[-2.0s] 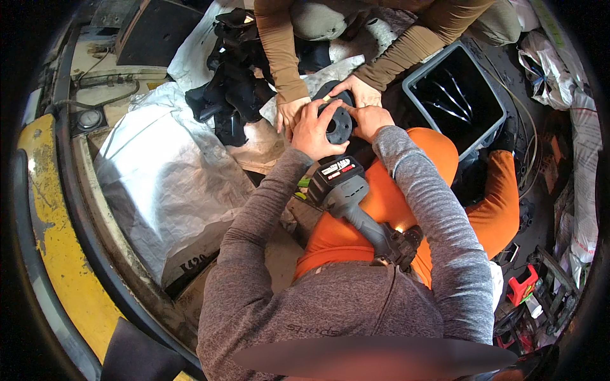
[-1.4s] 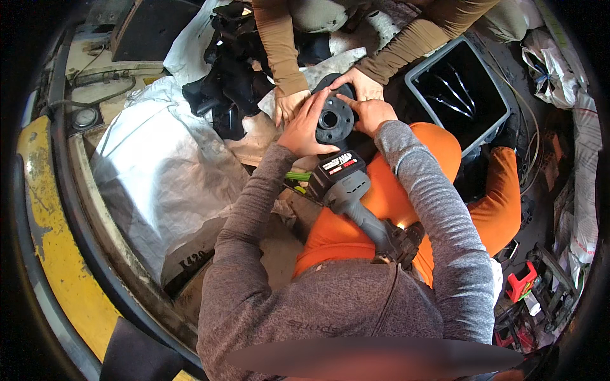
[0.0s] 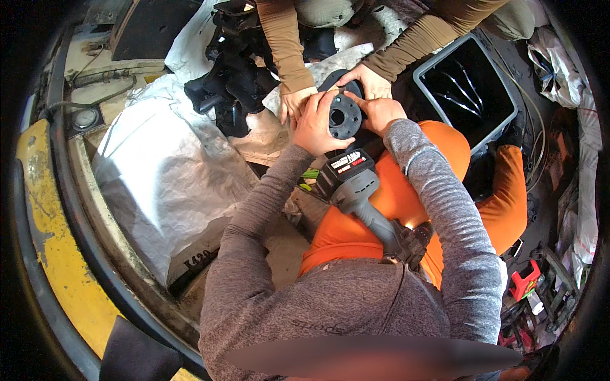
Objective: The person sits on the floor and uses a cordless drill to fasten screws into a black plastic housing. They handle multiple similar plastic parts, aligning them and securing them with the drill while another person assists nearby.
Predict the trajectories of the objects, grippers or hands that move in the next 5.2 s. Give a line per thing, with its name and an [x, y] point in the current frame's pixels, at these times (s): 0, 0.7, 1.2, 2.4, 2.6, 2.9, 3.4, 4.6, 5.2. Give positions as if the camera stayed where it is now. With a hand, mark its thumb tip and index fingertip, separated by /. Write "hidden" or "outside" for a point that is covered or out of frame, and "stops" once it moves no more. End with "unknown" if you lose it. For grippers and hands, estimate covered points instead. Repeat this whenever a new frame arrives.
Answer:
black plastic horn housing: [339, 97] [342, 98] [343, 98] [339, 98] [340, 98] [339, 97] [340, 99] [470, 166] [500, 227]
round black plastic flange with holes: [340, 117] [342, 119] [342, 119] [342, 119] [343, 118] [340, 117] [341, 119] [434, 166] [502, 226]
gray cordless drill: [370, 210] [370, 210] [370, 210] [370, 210] [370, 210] [370, 210] [370, 210] [370, 210] [389, 222]
left hand: [348, 139]/[336, 90] [350, 143]/[347, 93] [351, 140]/[346, 93] [346, 141]/[349, 95] [346, 141]/[348, 93] [347, 145]/[330, 88] [350, 145]/[334, 91] [422, 184]/[465, 129] [384, 240]/[417, 224]
right hand: [365, 125]/[344, 92] [364, 124]/[345, 93] [361, 124]/[343, 95] [366, 127]/[348, 95] [366, 127]/[347, 95] [366, 125]/[343, 92] [363, 127]/[346, 95] [506, 234]/[504, 223] [474, 242]/[520, 206]

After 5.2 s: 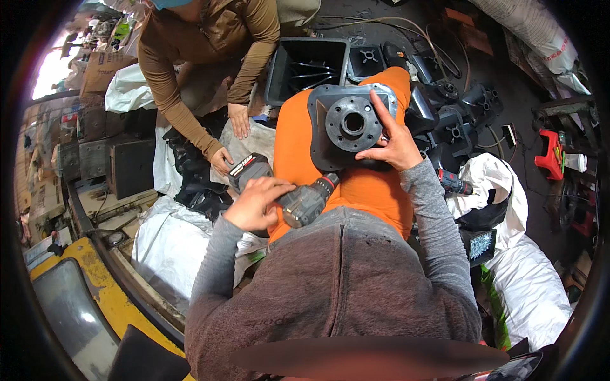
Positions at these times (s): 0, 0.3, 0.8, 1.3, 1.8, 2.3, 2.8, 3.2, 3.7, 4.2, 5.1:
black plastic horn housing: [353, 126] [334, 120] [327, 124] [329, 131] [324, 159] [313, 148] [313, 148] [313, 148] [313, 148] [313, 148] [319, 155]
round black plastic flange with holes: [353, 124] [332, 125] [328, 136] [328, 136] [324, 167] [312, 163] [312, 163] [312, 163] [312, 163] [312, 163] [317, 168]
gray cordless drill: [291, 198] [291, 201] [291, 201] [286, 197] [211, 225] [249, 214] [261, 213] [264, 218] [262, 219] [262, 230] [242, 184]
handful of silver screws: hidden hidden hidden hidden hidden [356, 176] [351, 171] [343, 169] [343, 171] [341, 178] hidden
left hand: [273, 208]/[291, 182] [323, 164]/[307, 97] [334, 164]/[324, 103] [266, 198]/[277, 171] [225, 243]/[214, 195] [260, 236]/[253, 176] [268, 231]/[265, 184] [270, 231]/[264, 181] [265, 232]/[258, 183] [263, 237]/[261, 193] [235, 209]/[243, 168]
right hand: [355, 158]/[370, 93] [348, 151]/[348, 107] [341, 155]/[343, 117] [344, 153]/[346, 115] [342, 176]/[340, 138] [358, 161]/[338, 140] [349, 151]/[342, 131] [341, 148]/[335, 135] [341, 149]/[332, 137] [338, 151]/[326, 141] [323, 149]/[329, 149]

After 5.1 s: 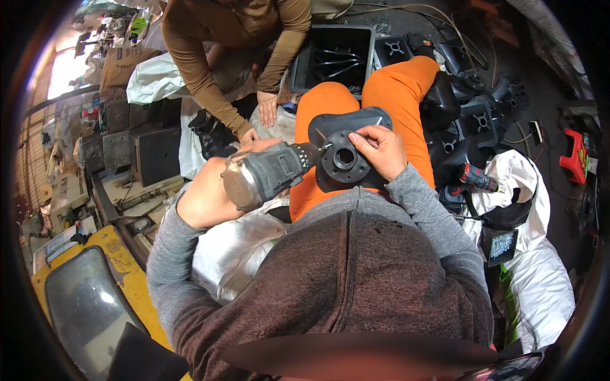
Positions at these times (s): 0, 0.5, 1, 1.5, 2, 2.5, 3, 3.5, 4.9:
gray cordless drill: [270, 173] [283, 162] [281, 155] [266, 179] [288, 209] [291, 209] [286, 214] [262, 202] [270, 203]
handful of silver screws: hidden hidden hidden hidden hidden hidden hidden [408, 153] [386, 177]
left hand: [263, 198]/[271, 158] [271, 184]/[283, 156] [277, 182]/[287, 144] [277, 210]/[275, 165] [289, 229]/[295, 154] [302, 236]/[290, 158] [295, 243]/[288, 167] [279, 237]/[260, 167] [276, 240]/[279, 184]
right hand: [352, 139]/[358, 138] [354, 140]/[356, 140] [353, 140]/[358, 139] [367, 162]/[370, 123] [330, 227]/[321, 188] [326, 223]/[325, 189] [325, 227]/[305, 191] [403, 130]/[369, 111] [371, 185]/[347, 160]

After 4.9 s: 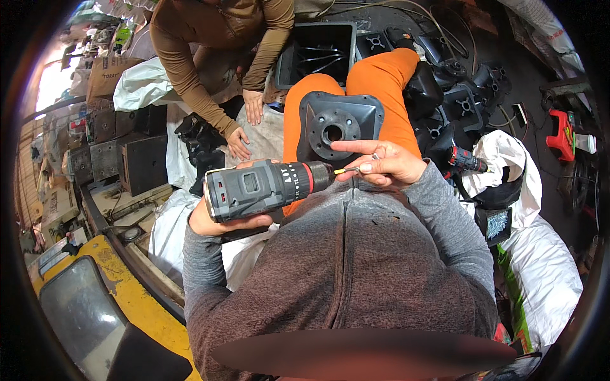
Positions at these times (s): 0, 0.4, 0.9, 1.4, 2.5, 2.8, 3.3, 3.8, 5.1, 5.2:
gray cordless drill: [262, 189] [265, 209] [257, 200] [251, 182] [283, 171] [273, 168] [250, 183] [285, 202] [288, 187] [288, 186]
left hand: [271, 226]/[270, 169] [270, 234]/[274, 181] [266, 231]/[264, 175] [259, 214]/[255, 161] [280, 188]/[289, 147] [272, 193]/[275, 155] [262, 215]/[259, 162] [283, 219]/[276, 142] [299, 221]/[277, 136] [300, 222]/[278, 137]
right hand: [362, 165]/[335, 145] [360, 175]/[329, 161] [356, 148]/[337, 147] [343, 117]/[347, 117] [336, 123]/[343, 126] [337, 121]/[344, 124] [347, 141]/[346, 112] [323, 216]/[308, 177] [336, 207]/[318, 165] [337, 207]/[319, 165]

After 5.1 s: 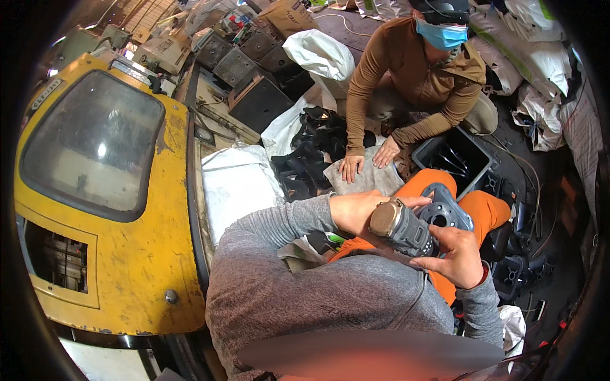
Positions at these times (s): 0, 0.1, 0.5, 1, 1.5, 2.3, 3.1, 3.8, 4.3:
gray cordless drill: [402, 229] [402, 229] [403, 229] [399, 229] [396, 228] [385, 207] [398, 217] [401, 219] [412, 234]
handful of silver screws: hidden hidden hidden hidden hidden [465, 249] [453, 258] [475, 274] [458, 267]
left hand: [389, 255]/[428, 194] [389, 257]/[428, 196] [389, 260]/[430, 200] [385, 249]/[420, 209] [385, 239]/[418, 194] [375, 236]/[404, 189] [382, 242]/[417, 206] [388, 243]/[419, 209] [398, 257]/[430, 222]
right hand: [416, 267]/[428, 233] [416, 267]/[428, 233] [416, 269]/[425, 235] [426, 262]/[427, 231] [412, 258]/[433, 242] [479, 235]/[465, 214] [474, 235]/[449, 220] [481, 266]/[490, 242] [470, 260]/[468, 237]

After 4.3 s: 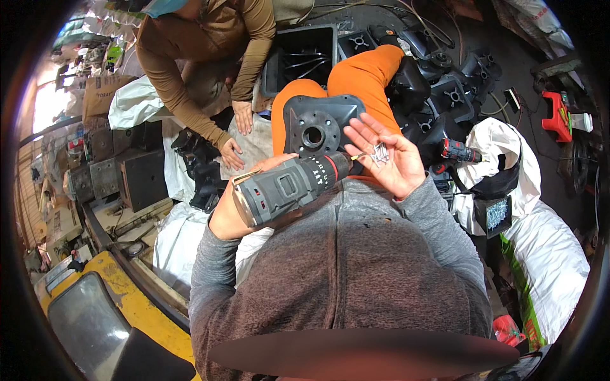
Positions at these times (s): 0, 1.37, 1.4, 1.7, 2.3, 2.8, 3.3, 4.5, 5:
gray cordless drill: [286, 187] [271, 184] [271, 183] [276, 174] [285, 180] [281, 181] [287, 198] [269, 184] [292, 183]
handful of silver screws: [379, 153] [368, 161] [368, 161] [364, 160] [360, 155] [360, 158] [358, 163] hidden hidden
left hand: [298, 216]/[292, 159] [285, 215]/[275, 160] [285, 214]/[275, 159] [289, 206]/[278, 150] [296, 209]/[290, 154] [289, 205]/[281, 149] [280, 208]/[286, 162] [270, 208]/[274, 159] [282, 202]/[293, 153]
right hand: [385, 137]/[361, 117] [363, 145]/[340, 125] [363, 145]/[340, 125] [359, 136]/[341, 123] [361, 124]/[346, 115] [359, 124]/[343, 125] [353, 127]/[339, 132] [330, 132]/[337, 140] [328, 136]/[346, 146]

